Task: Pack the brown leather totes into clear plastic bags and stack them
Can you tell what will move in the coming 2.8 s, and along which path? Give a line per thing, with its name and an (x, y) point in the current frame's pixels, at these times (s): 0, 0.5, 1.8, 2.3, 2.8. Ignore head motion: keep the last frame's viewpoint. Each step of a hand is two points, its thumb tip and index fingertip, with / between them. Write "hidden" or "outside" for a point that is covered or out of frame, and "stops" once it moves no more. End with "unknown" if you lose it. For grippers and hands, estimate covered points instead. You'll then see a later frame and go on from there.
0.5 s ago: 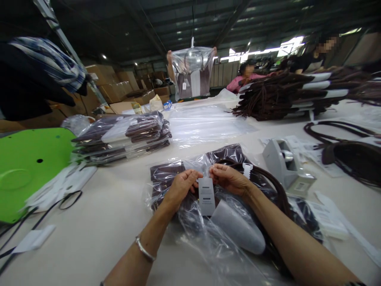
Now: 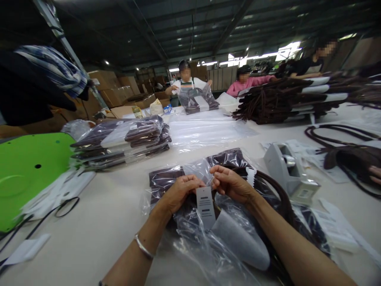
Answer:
left hand: (203, 184)/(200, 190) (214, 185)/(212, 190) unknown

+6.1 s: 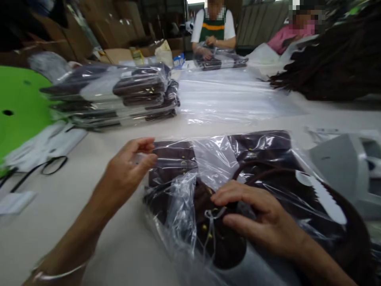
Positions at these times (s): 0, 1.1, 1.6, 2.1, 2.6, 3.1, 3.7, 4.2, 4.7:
brown leather tote: (244, 214) (228, 189) (238, 203) (250, 220) (253, 233) stops
white hang tag with red logo: hidden hidden hidden hidden (210, 255) (187, 220) (211, 194) (217, 199) (222, 200)
right hand: (225, 218)/(219, 205) (218, 226)/(209, 203) unknown

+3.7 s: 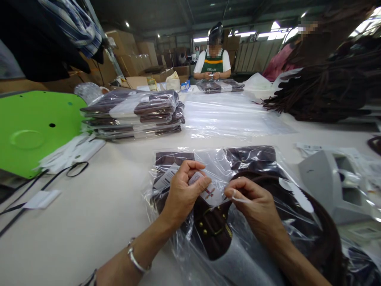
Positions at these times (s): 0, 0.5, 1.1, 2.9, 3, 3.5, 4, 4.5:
white hang tag with red logo: (206, 189) (210, 192) (213, 192) (269, 167) (269, 164) hidden outside outside
left hand: (210, 176)/(201, 169) (213, 179)/(203, 167) (206, 171)/(213, 182) unknown
right hand: (225, 188)/(228, 193) (224, 192)/(225, 188) (222, 198)/(224, 177) (262, 168)/(265, 162) (266, 168)/(270, 162) unknown

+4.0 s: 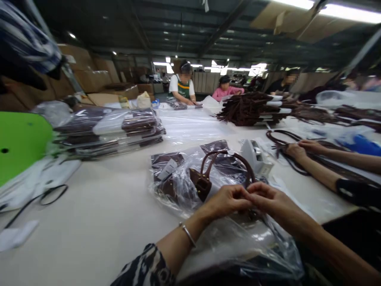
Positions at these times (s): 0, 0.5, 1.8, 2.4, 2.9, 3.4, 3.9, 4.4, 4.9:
brown leather tote: (208, 179) (208, 179) (208, 179) (203, 191) (203, 178) (199, 161) stops
clear plastic bag: (217, 211) (217, 211) (204, 200) (204, 202) (200, 190) (197, 177) stops
white hang tag with red logo: (255, 202) (244, 215) hidden (336, 255) hidden hidden hidden (291, 273) hidden
left hand: (253, 205)/(247, 203) (202, 171)/(202, 165) unknown
right hand: (245, 196)/(244, 194) (248, 220)/(248, 224) (266, 182)/(272, 189) (291, 206)/(287, 213) (261, 203)/(263, 209) (251, 201)/(254, 208) (261, 208)/(258, 213) (287, 213)/(279, 215) (255, 233)/(239, 224)

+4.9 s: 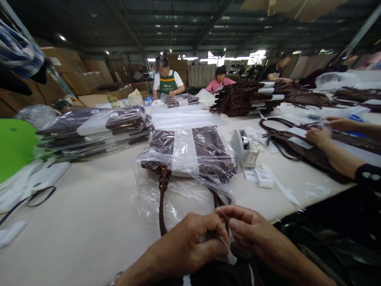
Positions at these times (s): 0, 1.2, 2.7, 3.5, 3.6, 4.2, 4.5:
white hang tag with red logo: hidden (240, 245) (231, 197) (235, 194) (235, 196) (233, 200) (230, 206)
left hand: (231, 252)/(232, 256) outside (210, 168)/(214, 167) (208, 172)/(204, 174) (207, 171)/(203, 174) (208, 171)/(208, 171) (207, 172)/(211, 172)
right hand: (228, 222)/(217, 214) (229, 200)/(229, 204) (215, 172)/(217, 176) (223, 169)/(222, 173) (223, 173)/(222, 175) (217, 177)/(217, 179) (215, 175)/(217, 177)

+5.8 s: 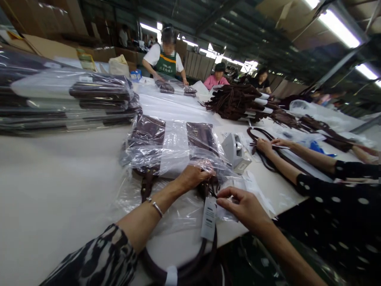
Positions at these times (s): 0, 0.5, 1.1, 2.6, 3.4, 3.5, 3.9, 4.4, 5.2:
white hang tag with red logo: hidden (227, 224) (233, 215) (229, 200) (227, 204) (226, 204) (225, 208) (233, 223) (258, 244)
grey rectangular printed tag: (209, 218) (212, 219) hidden (204, 193) (202, 199) (202, 199) (200, 200) (203, 199) (208, 195)
left hand: (212, 173)/(213, 174) (213, 176)/(215, 179) (221, 176)/(215, 180) (214, 176)/(211, 179) (217, 175)/(212, 181) (217, 175)/(212, 181) (215, 177)/(212, 185) (238, 191)/(232, 199) (234, 190)/(230, 191)
right hand: (217, 200)/(218, 199) (213, 206)/(215, 208) (220, 186)/(218, 182) (218, 176)/(218, 179) (215, 176)/(213, 180) (216, 177)/(213, 181) (215, 177)/(214, 182) (245, 179)/(231, 181) (240, 199)/(236, 201)

